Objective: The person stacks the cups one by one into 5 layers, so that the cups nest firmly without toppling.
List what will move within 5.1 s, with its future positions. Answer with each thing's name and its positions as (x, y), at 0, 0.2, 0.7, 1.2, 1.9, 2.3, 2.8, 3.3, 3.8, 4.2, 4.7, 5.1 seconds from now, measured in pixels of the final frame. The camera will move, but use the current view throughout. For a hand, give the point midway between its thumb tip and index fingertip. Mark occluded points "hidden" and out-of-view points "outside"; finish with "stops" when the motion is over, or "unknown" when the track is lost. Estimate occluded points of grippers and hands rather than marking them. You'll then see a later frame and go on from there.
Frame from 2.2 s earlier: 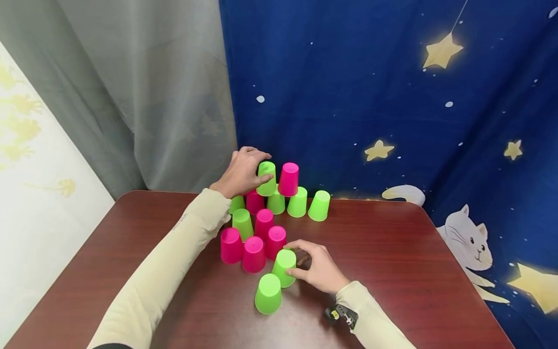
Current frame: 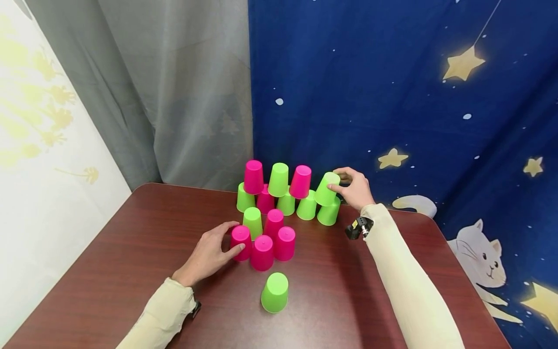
pink plastic cup: (241, 243) (241, 243) (238, 243) (235, 225) (255, 179) (268, 158) (267, 153) stops
pink plastic cup: (285, 243) (285, 243) (285, 243) (285, 243) (285, 243) (285, 243) (285, 244) (285, 244) (285, 244) (285, 244) (290, 233) (294, 221)
left hand: (236, 236) (236, 236) (233, 236) (231, 218) (251, 169) (263, 148) (262, 141) (261, 142) (257, 145) (247, 150) (229, 172) (240, 212)
right hand: (326, 178) (326, 178) (323, 178) (328, 175) (298, 206) (283, 228) (279, 235) (277, 237) (278, 237) (279, 236) (284, 226) (288, 214)

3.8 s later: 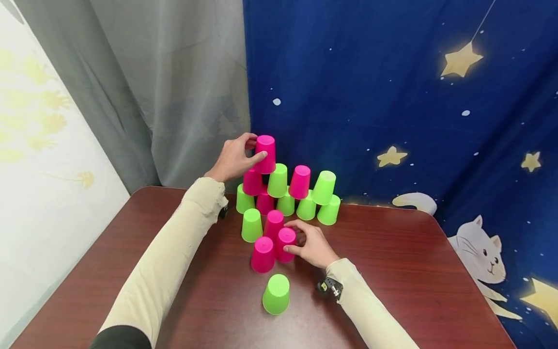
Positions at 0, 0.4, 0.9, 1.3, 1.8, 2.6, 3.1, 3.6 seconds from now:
pink plastic cup: (286, 245) (286, 245) (291, 234) (295, 222) (297, 196) (297, 159) (292, 157) (291, 157)
left hand: (255, 146) (245, 151) (228, 174) (240, 214) (262, 241) (261, 248) stops
right hand: (279, 238) (280, 237) (285, 227) (289, 214) (292, 185) (291, 148) (287, 144) (291, 142)

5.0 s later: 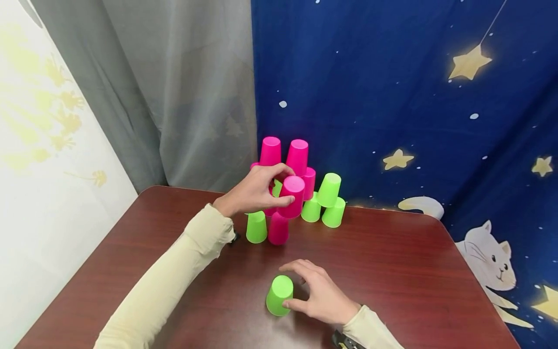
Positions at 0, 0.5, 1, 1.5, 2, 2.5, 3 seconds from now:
pink plastic cup: (291, 197) (310, 181) (322, 166) (328, 161) (323, 163) stops
left hand: (289, 189) (307, 173) (319, 158) (327, 151) (323, 151) (321, 150) (306, 138)

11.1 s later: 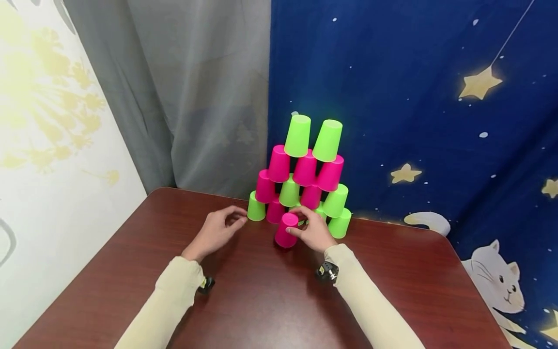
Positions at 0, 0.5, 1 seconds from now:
pink plastic cup: (287, 230) (296, 209) (302, 179)
left hand: (242, 218) (249, 253) (247, 255)
right hand: (282, 222) (291, 198) (297, 167)

